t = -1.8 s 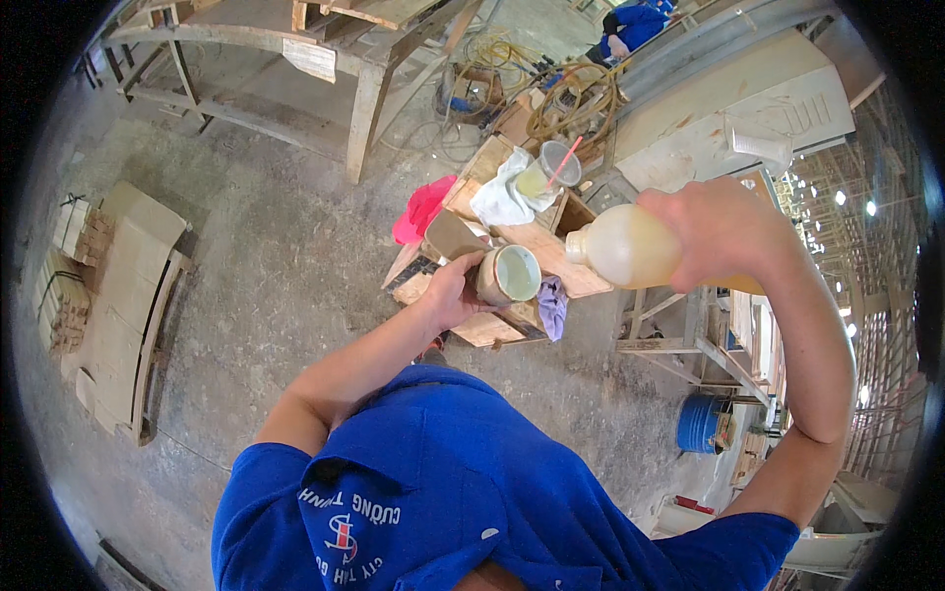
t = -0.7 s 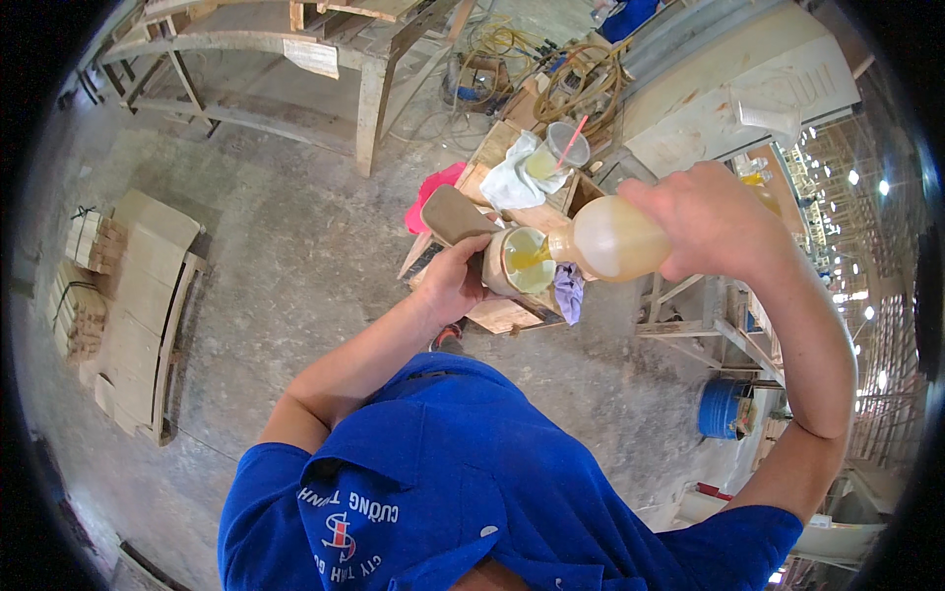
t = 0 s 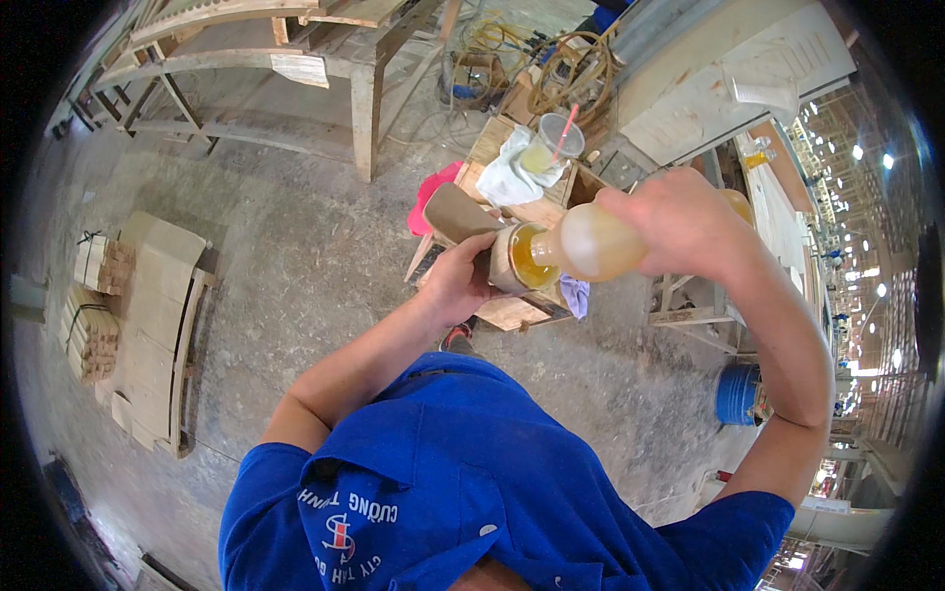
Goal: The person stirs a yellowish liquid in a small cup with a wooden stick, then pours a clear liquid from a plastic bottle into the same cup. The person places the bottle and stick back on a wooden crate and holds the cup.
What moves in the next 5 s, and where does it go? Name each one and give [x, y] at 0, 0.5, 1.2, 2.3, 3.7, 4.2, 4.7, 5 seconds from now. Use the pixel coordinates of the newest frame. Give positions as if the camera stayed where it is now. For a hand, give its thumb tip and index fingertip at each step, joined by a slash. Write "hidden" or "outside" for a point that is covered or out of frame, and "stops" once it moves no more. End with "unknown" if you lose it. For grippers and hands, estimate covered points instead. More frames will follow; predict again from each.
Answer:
small round cup: [523, 257] [526, 247] [519, 197] hidden [466, 256] [537, 283] [541, 294] [529, 299]
flat brown scraper card: [458, 214] [479, 209] [475, 172] hidden [439, 231] [518, 249] [517, 267] [500, 280]
plastic bottle of amber liquid: [628, 239] [610, 261] [640, 197] [610, 176] [596, 184] stops
purple rag: [574, 295] [574, 295] [574, 295] [574, 295] [578, 277] [573, 268] [572, 274] [585, 263]
left hand: [490, 233]/[511, 233] [511, 225]/[511, 210] [496, 185]/[514, 185] unknown
right hand: [655, 255]/[625, 215] [624, 291]/[600, 230] [649, 194]/[661, 165] [606, 167]/[643, 166] [554, 283]/[558, 282] [560, 279]/[562, 273] [543, 256]/[540, 261] [551, 275]/[549, 258]

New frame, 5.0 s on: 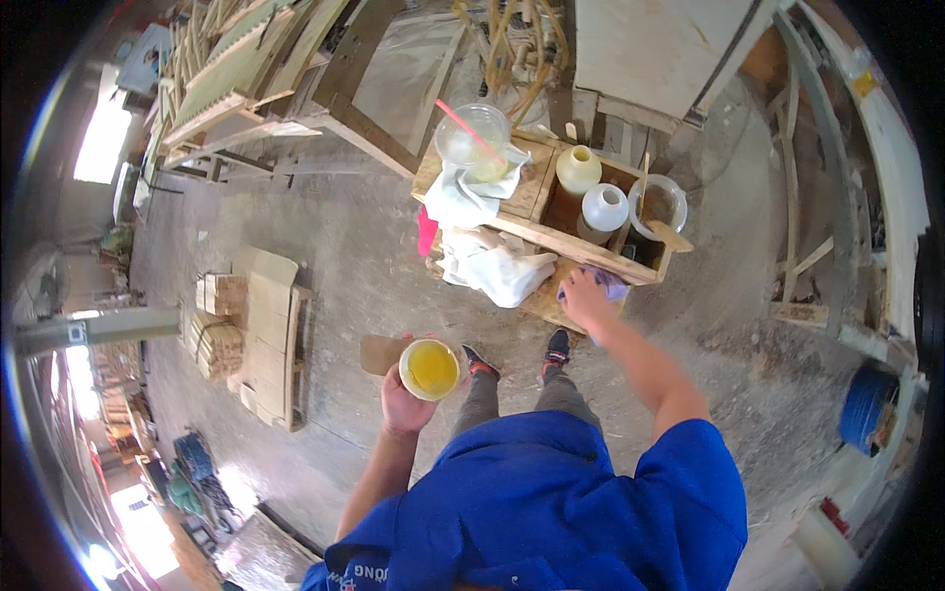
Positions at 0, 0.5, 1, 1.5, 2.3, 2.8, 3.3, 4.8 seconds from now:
small round cup: [428, 369] [412, 389] [394, 348] [331, 302] [314, 307] [321, 305] [329, 302] [340, 306]
flat brown scraper card: [382, 355] [366, 380] [347, 345] [297, 293] [278, 305] [283, 303] [287, 303] [297, 309]
clear lidded drink cup with red straw: [475, 145] [475, 145] [481, 141] [473, 141] [259, 389] [281, 403] [304, 429] [332, 420]
left hand: [406, 362]/[418, 335] [391, 383]/[392, 357] [370, 346]/[378, 322] [313, 299]/[325, 279] [301, 308]/[305, 286] [305, 305]/[308, 278] [309, 306]/[316, 277] [322, 310]/[332, 286]
right hand: [564, 297]/[563, 273] [481, 255]/[487, 249] [531, 143]/[534, 140] [523, 135]/[516, 133] [305, 444]/[279, 372] [343, 492]/[304, 406] [384, 527]/[340, 441] [395, 519]/[371, 427]

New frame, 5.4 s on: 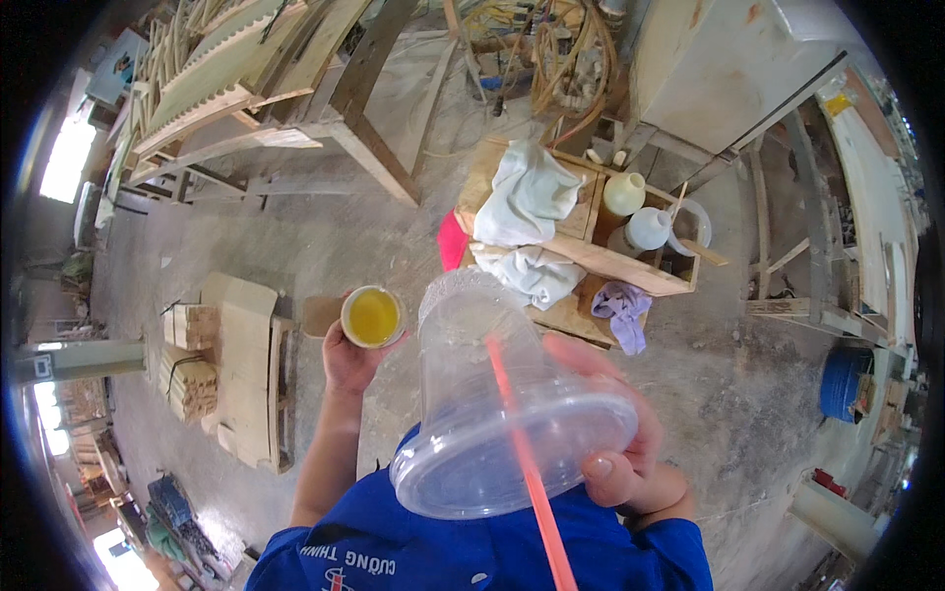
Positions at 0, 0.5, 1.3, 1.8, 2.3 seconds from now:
small round cup: [372, 316] [322, 328] [423, 359] [485, 418] [523, 399]
flat brown scraper card: [322, 315] [284, 334] [369, 367] [439, 433] [479, 409]
clear lidded drink cup with red straw: [498, 396] [573, 161] stops
flat wooden spatula: [704, 253] [704, 253] [715, 250] [743, 271] [784, 395]
left hand: [349, 317]/[358, 290] [305, 333]/[308, 307] [397, 367]/[413, 344] [459, 427]/[474, 404] [495, 410]/[512, 387]
right hand: [588, 456]/[561, 365] [601, 162]/[598, 156] [716, 244]/[729, 240] [750, 277]/[748, 264] [789, 387]/[792, 386]

